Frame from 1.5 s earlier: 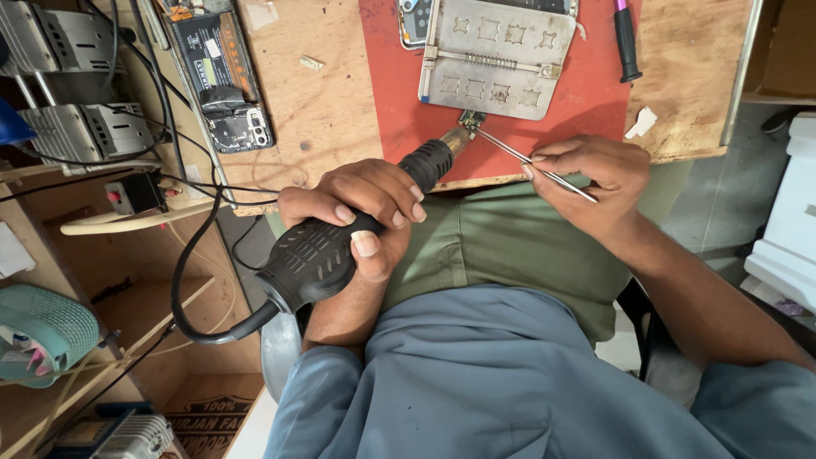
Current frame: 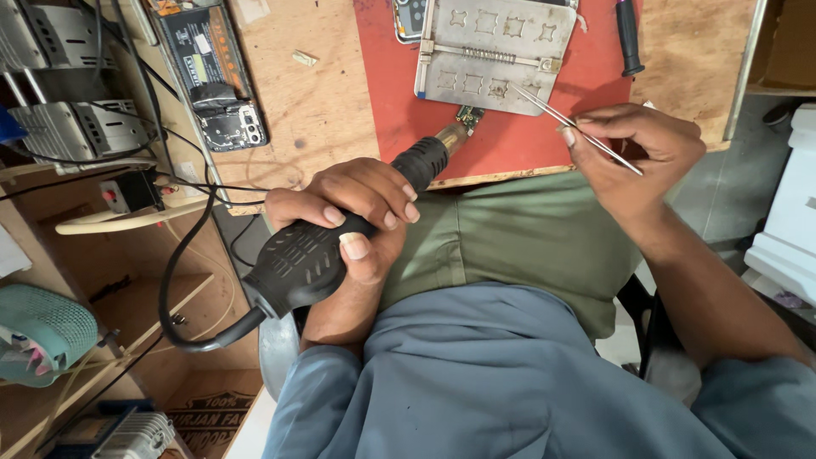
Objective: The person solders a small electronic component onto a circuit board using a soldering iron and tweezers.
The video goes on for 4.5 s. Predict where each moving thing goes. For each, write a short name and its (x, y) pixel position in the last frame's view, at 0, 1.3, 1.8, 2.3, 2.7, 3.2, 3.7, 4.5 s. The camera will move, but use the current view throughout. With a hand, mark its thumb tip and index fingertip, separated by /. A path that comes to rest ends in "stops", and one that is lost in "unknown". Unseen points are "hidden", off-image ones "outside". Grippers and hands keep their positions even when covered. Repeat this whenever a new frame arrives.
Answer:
black hot air gun: (339, 235) (341, 229) (346, 239) (336, 230) (308, 217) (299, 206) (298, 203) (312, 206)
metal tweezers: (579, 131) (622, 117) (584, 127) (582, 151) (554, 161) stops
left hand: (364, 238)/(326, 209) (371, 237)/(323, 208) (369, 253)/(326, 218) (339, 250)/(307, 215) (300, 226)/(279, 198) (279, 213)/(266, 186) (281, 211)/(266, 184) (298, 214)/(279, 189)
right hand: (575, 128)/(586, 129) (625, 104)/(641, 114) (578, 117)/(597, 117) (572, 149)/(587, 136) (541, 158)/(560, 148) (538, 158)/(556, 150) (536, 160)/(551, 152) (541, 158)/(558, 151)

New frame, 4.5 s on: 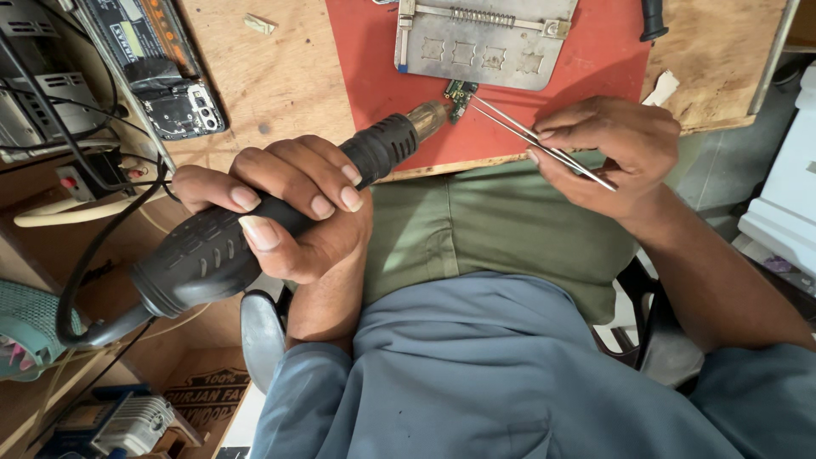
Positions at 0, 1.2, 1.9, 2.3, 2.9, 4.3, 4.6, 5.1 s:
black hot air gun: (277, 214) (284, 220) (298, 223) stops
left hand: (259, 226)/(240, 197) (274, 230)/(250, 198) (294, 232)/(263, 199) stops

